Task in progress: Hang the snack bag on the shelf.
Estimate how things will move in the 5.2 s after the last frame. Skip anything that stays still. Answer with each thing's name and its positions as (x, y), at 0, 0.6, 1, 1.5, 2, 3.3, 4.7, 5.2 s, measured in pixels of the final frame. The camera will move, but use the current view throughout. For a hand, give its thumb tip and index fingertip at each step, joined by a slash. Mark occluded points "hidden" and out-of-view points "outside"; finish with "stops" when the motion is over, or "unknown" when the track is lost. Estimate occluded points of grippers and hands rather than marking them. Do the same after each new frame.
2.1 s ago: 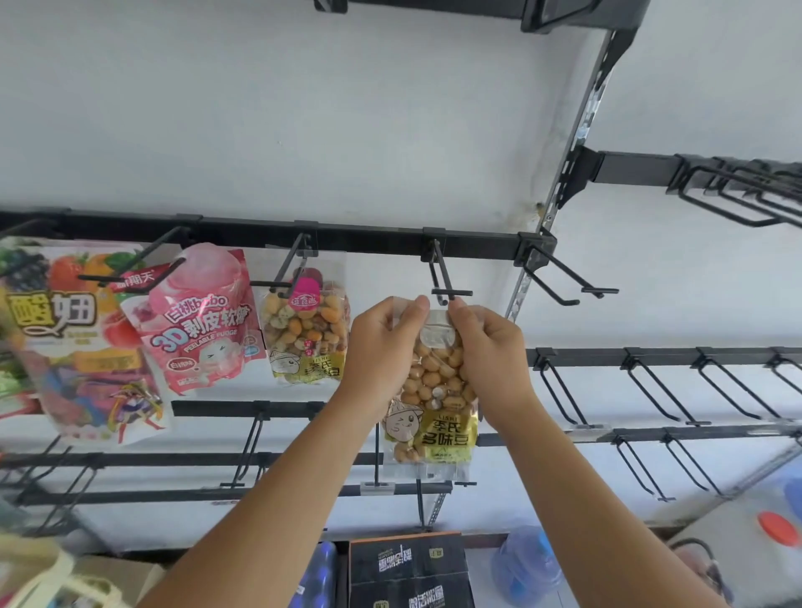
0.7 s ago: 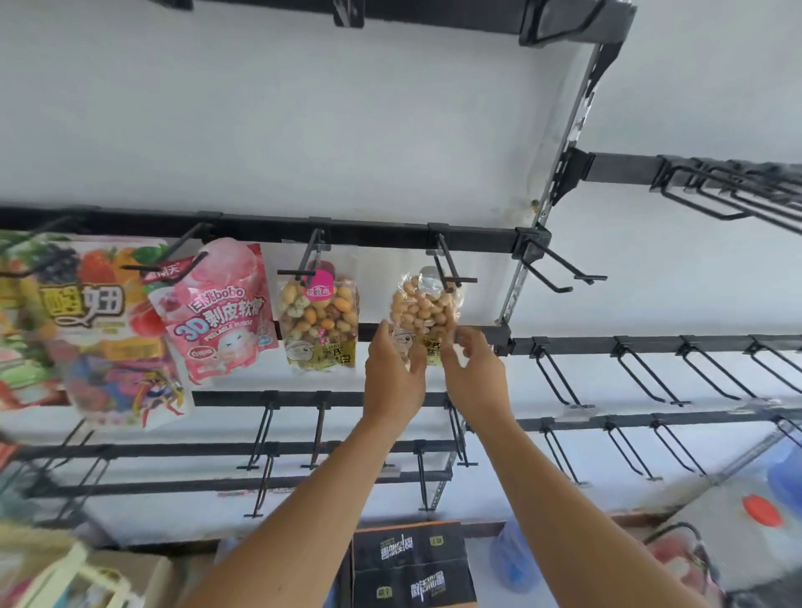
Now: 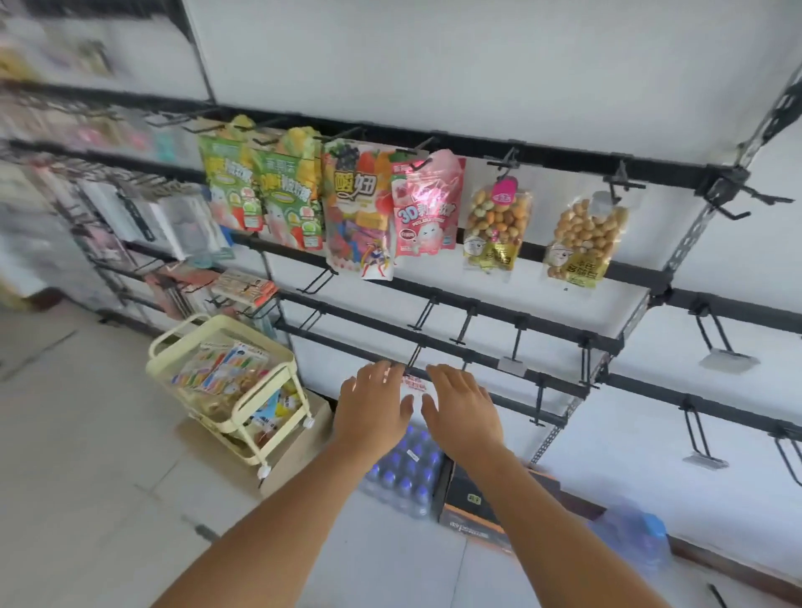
clear bag of coated peanuts with pink top label: (241, 390) (241, 390) (241, 390) (241, 390) (241, 390) (217, 369) (302, 397) (440, 371)
left hand: (410, 392)/(400, 365) (138, 438)/(139, 419) (96, 421)/(97, 406) (152, 387)/(154, 381) (169, 376)/(176, 368) (188, 359)/(191, 369) (249, 374)/(265, 370) (427, 300)/(422, 311)
right hand: (427, 394)/(429, 367) (200, 442)/(202, 412) (144, 426)/(149, 399) (184, 388)/(191, 372) (182, 380)/(208, 368) (182, 376)/(206, 367) (285, 366)/(276, 387) (448, 323)/(441, 337)

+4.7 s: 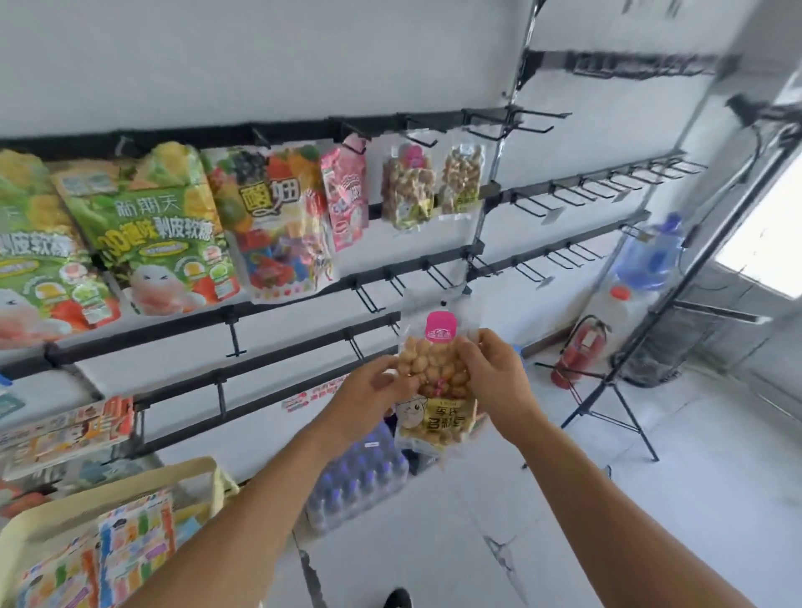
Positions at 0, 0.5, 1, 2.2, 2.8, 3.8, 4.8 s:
clear bag of coated peanuts with pink top label: (437, 376) (509, 276) (581, 232) (533, 174) (512, 168) (495, 158) (539, 160)
left hand: (417, 380)/(420, 368) (503, 229)/(505, 238) (574, 189)/(574, 199) (515, 133)/(519, 140) (492, 137)/(490, 147) (473, 136)/(458, 143) (493, 277)/(467, 255)
right hand: (460, 338)/(462, 360) (527, 236)/(521, 250) (587, 187)/(579, 199) (525, 133)/(524, 144) (501, 137)/(500, 153) (488, 140)/(493, 130) (510, 273)/(494, 248)

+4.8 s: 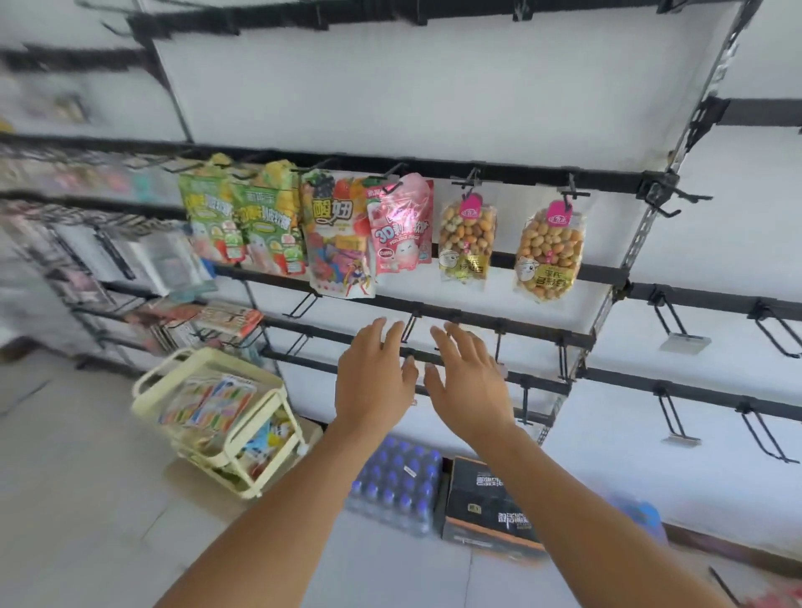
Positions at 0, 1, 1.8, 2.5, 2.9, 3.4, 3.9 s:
left hand: (408, 358)/(397, 323) outside (77, 359)/(79, 346) (86, 373)/(97, 364) (120, 396)/(129, 389) (159, 403)/(165, 396) (167, 408)/(174, 403)
right hand: (431, 365)/(437, 332) (28, 454)/(42, 412) (101, 353)/(116, 332) (116, 382)/(142, 368) (152, 409)/(184, 397) (184, 403)/(225, 391) (188, 413)/(225, 397)

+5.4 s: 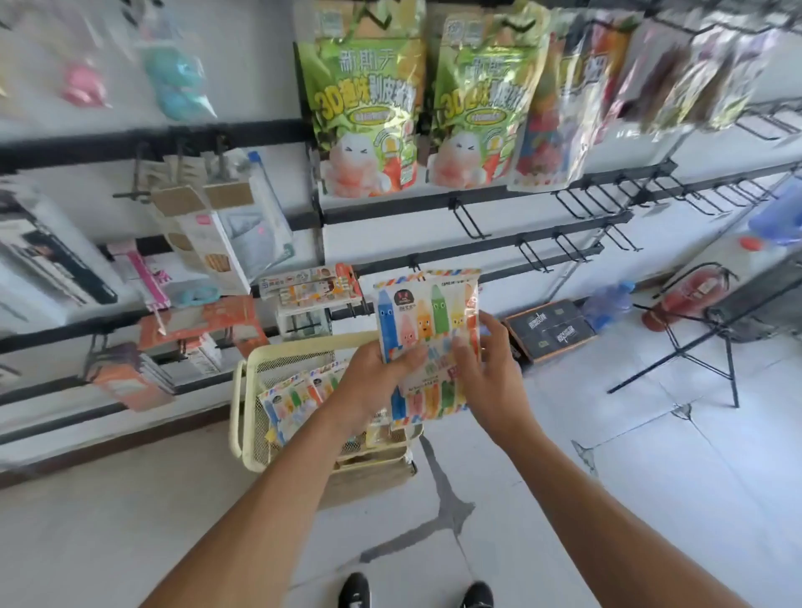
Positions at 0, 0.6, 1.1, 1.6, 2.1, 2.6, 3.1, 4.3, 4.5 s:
colorful pencil-print snack pack: (430, 345) (723, 317) outside outside outside outside (800, 134) (749, 110) (735, 123)
left hand: (426, 349)/(429, 349) outside outside outside outside outside outside outside outside
right hand: (459, 334)/(470, 317) outside outside outside outside outside outside outside outside

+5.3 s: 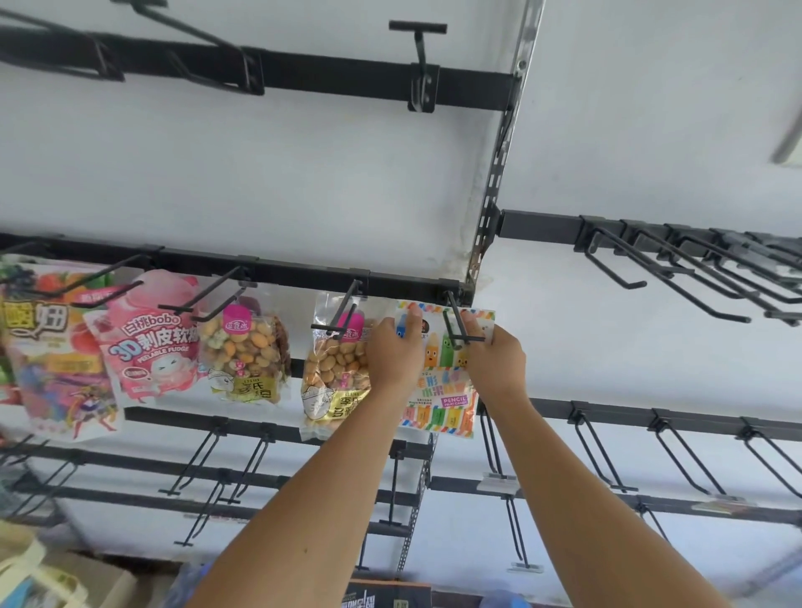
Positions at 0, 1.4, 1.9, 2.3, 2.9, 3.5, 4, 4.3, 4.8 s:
left hand: (413, 302)/(415, 341) (255, 512)/(238, 465) outside outside outside outside outside outside outside
right hand: (469, 311)/(464, 346) (281, 527)/(298, 465) outside outside outside outside outside outside outside

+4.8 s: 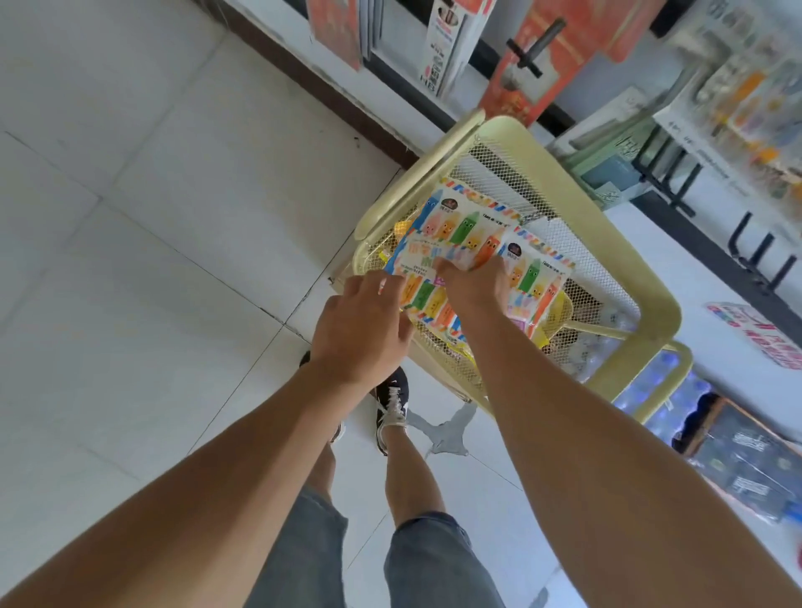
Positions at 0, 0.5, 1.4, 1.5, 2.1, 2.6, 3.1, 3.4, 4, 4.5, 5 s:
colorful pencil-print snack pack: (449, 255) (504, 309) outside hidden hidden hidden hidden hidden hidden hidden hidden
left hand: (405, 311)/(398, 274) (430, 315)/(413, 284) unknown
right hand: (437, 258)/(475, 263) (512, 312)/(524, 301) unknown

